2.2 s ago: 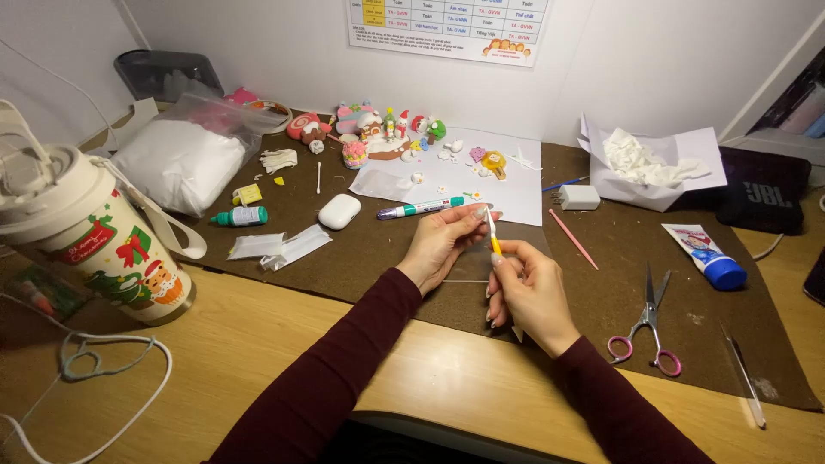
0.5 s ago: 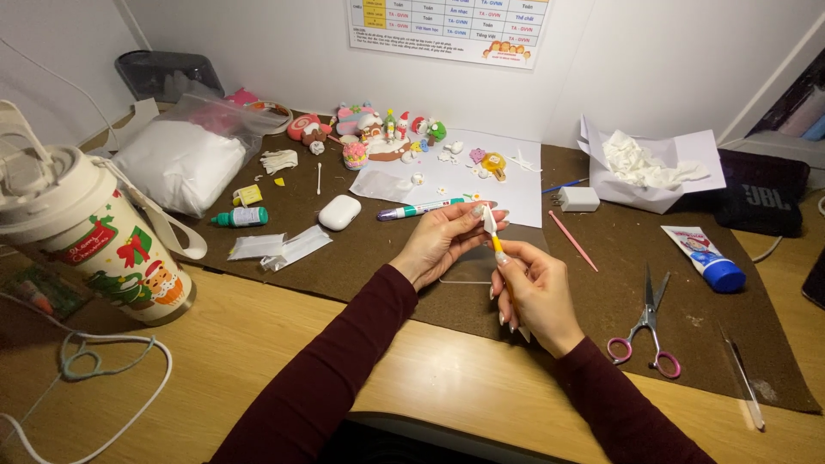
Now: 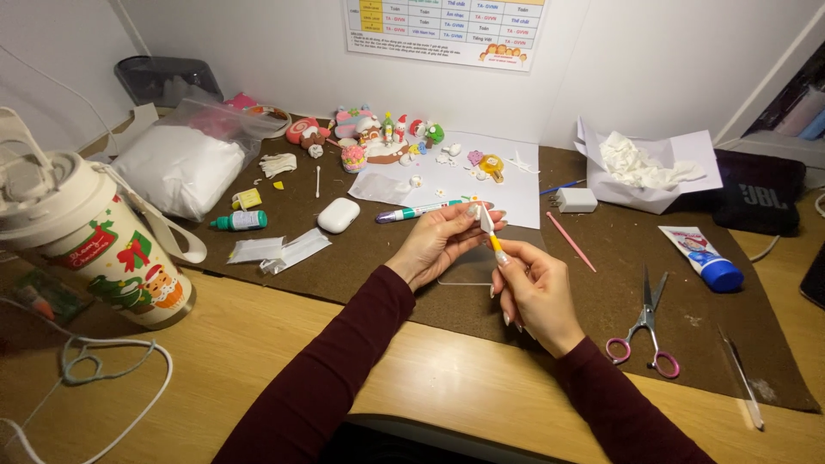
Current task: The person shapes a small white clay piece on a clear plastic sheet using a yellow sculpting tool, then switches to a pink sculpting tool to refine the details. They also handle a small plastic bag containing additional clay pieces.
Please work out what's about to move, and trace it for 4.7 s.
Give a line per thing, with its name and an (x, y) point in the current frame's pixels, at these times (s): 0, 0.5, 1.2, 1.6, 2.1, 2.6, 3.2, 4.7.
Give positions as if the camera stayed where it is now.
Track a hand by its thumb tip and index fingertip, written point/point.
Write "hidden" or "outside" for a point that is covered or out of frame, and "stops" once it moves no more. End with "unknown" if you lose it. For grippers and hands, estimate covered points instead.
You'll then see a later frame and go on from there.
yellow sculpting tool: (500, 254) (498, 259) (541, 234) (527, 231) (565, 273) (567, 275) (557, 268) (563, 259)
small white clay piece: (477, 211) (479, 217) (473, 213) (478, 219) (485, 228) (488, 228) (488, 231) (485, 244)
left hand: (478, 209)/(493, 203) (481, 213)/(493, 208) (471, 210)/(478, 200) (480, 220)/(484, 209) (490, 235)/(494, 213) (491, 237)/(494, 223) (492, 241)/(495, 226) (491, 255)/(497, 242)
right hand: (502, 257)/(487, 243) (495, 261)/(484, 249) (541, 239)/(536, 208) (523, 261)/(528, 210) (538, 234)/(531, 233) (548, 239)/(526, 232) (529, 241)/(517, 231) (517, 251)/(515, 242)

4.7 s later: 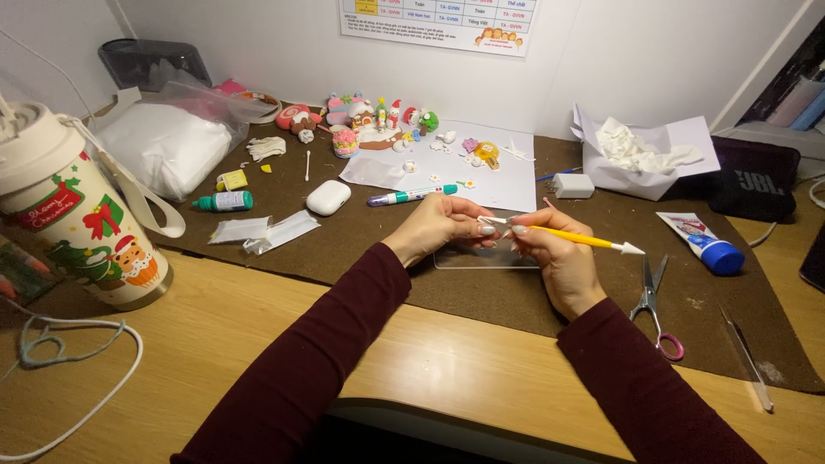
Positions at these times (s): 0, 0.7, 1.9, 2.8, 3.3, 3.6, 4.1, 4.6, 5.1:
yellow sculpting tool: (565, 236) (573, 237) (581, 231) (564, 236) (560, 235) (552, 238) (525, 259) stops
clear plastic sheet: (483, 241) (483, 241) (483, 241) (483, 241) (483, 241) (483, 241) (487, 239) (508, 245) (508, 245)
left hand: (490, 232)/(495, 220) (487, 233)/(493, 219) (481, 238)/(484, 228) (483, 251)/(476, 228) (474, 240)/(481, 234) (477, 221)/(487, 210) (494, 241)/(493, 244) (495, 232)/(493, 242) (495, 234)/(497, 239)
right hand: (516, 229)/(514, 220) (521, 228)/(519, 221) (542, 209)/(528, 208) (530, 217)/(517, 221) (527, 214)/(514, 220) (528, 214)/(516, 204) (495, 239)/(490, 226) stops

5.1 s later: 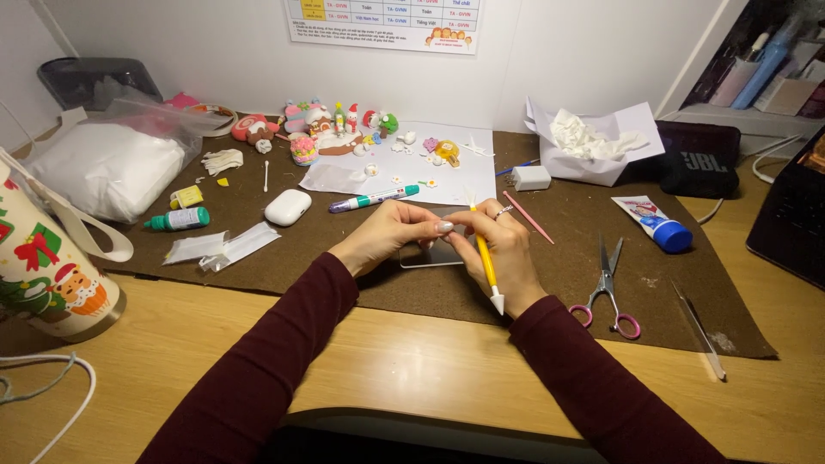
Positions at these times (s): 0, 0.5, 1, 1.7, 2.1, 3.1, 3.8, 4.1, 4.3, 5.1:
yellow sculpting tool: (483, 253) (485, 256) (488, 256) (490, 256) (487, 257) (487, 256) (488, 258) (487, 257) (489, 259) (541, 217)
left hand: (448, 231)/(451, 235) (453, 227)/(453, 239) (449, 222)/(452, 231) (447, 219)/(455, 229) (452, 221)/(456, 230) (449, 216)/(453, 232) (451, 220)/(452, 238) (451, 221)/(451, 234) (452, 222)/(445, 237) (451, 222)/(457, 210)
right hand: (451, 233)/(449, 222) (450, 233)/(446, 220) (453, 230)/(447, 220) (452, 227)/(448, 213) (450, 233)/(445, 217) (449, 234)/(447, 219) (453, 233)/(449, 223) (447, 235)/(447, 221) (450, 231)/(448, 221) (513, 187)/(495, 172)

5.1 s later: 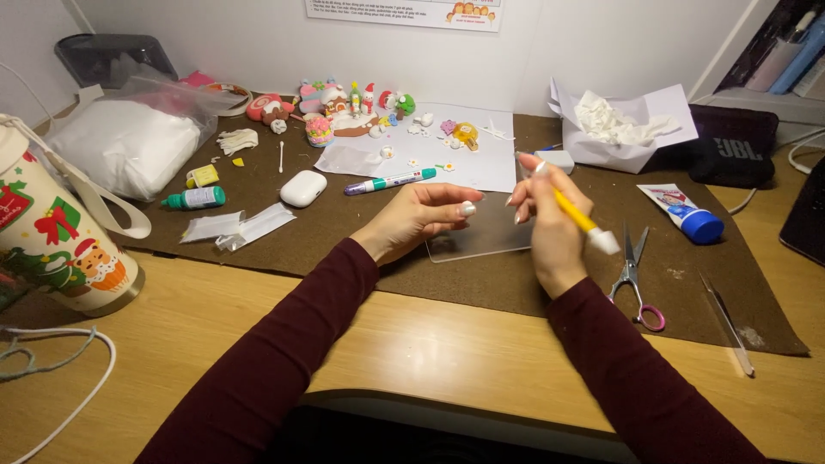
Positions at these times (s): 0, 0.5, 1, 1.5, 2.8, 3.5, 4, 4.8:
yellow sculpting tool: (567, 206) (568, 199) (560, 205) (552, 209) (549, 218) (553, 216) (553, 214) (559, 208)
small white clay piece: (468, 206) (468, 214) (470, 218) (470, 222) (472, 226) stops
left hand: (472, 210)/(478, 197) (474, 226)/(477, 207) (474, 232)/(478, 214) (477, 236)/(482, 218) (478, 241)/(483, 224) (475, 242)/(482, 227) (478, 244)/(487, 225) (476, 244)/(489, 226)
right hand: (538, 174)/(519, 158) (528, 176)/(505, 199) (515, 184)/(498, 209) (507, 187)/(490, 214) (501, 203)/(492, 222) (508, 202)/(498, 223) (507, 204)/(501, 224) (513, 198)/(503, 220)

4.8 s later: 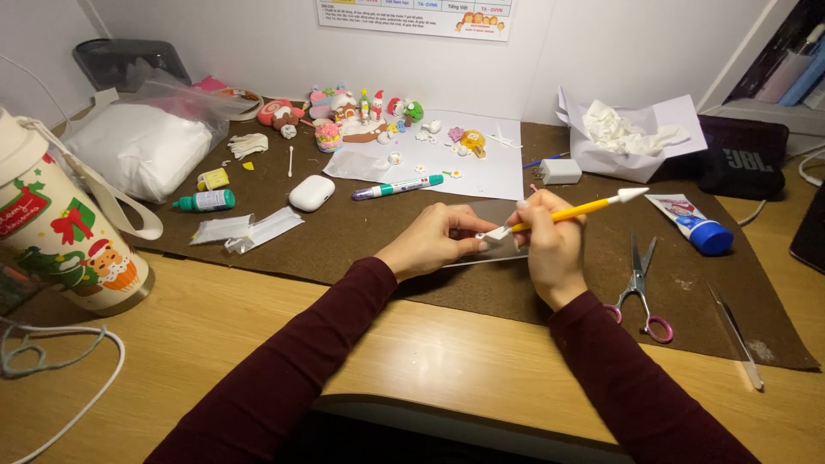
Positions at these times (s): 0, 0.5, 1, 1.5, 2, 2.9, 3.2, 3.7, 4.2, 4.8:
yellow sculpting tool: (567, 214) (553, 217) (588, 208) (571, 209) (584, 209) (565, 211) (519, 228) (505, 234) (513, 237) (515, 232)
small white clay piece: (480, 236) (483, 237) (476, 217) (476, 209) (450, 147) hidden hidden hidden hidden hidden
left hand: (483, 248)/(496, 231) (483, 248)/(488, 231) (478, 219)/(489, 205) (476, 209)/(484, 214) (449, 152)/(455, 140) (476, 80)/(483, 70) (249, 177)/(251, 171) (229, 235)/(228, 219) (261, 188)/(281, 173) (341, 155)/(321, 151)
right hand: (521, 204)/(511, 225) (514, 206)/(505, 230) (545, 189)/(529, 211) (529, 188)/(515, 210) (547, 184)/(531, 206) (530, 193)/(518, 220) (524, 208)/(505, 188) (516, 221)/(505, 205) (531, 225)/(518, 215) (535, 226)/(526, 206)

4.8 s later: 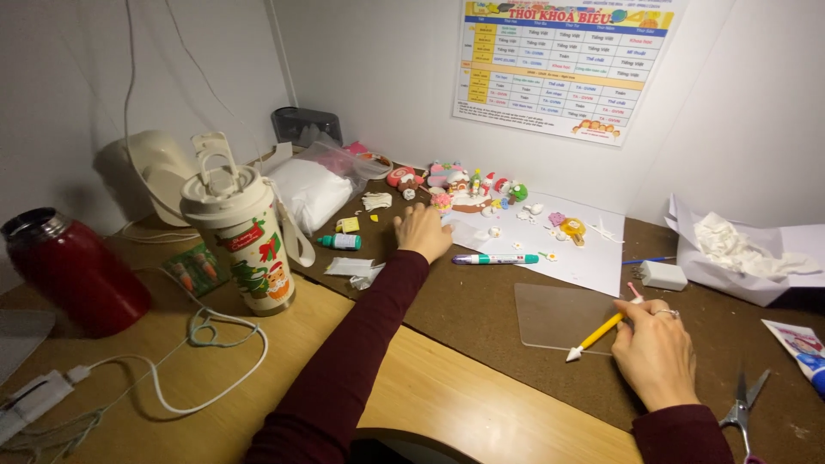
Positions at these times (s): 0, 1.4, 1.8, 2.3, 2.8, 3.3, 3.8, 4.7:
yellow sculpting tool: (603, 329) (633, 301) stops
small clear plastic bag of white clay: (467, 236) (562, 327) (556, 323) (587, 317) (586, 322) (580, 319) (595, 301) (597, 309)
left hand: (451, 227)/(435, 219) (575, 293)/(581, 288) (578, 295)/(582, 291) (598, 303)/(578, 324) (587, 304)/(584, 322) (580, 294)/(560, 305) (565, 287)/(564, 272) (580, 300)/(580, 281)
right hand: (626, 329)/(618, 306) (596, 308)/(582, 311) (587, 322)/(574, 321) (585, 315)/(584, 322) (587, 306)/(586, 326) (589, 309)/(607, 313) (612, 315)/(602, 287) (587, 309)/(593, 296)

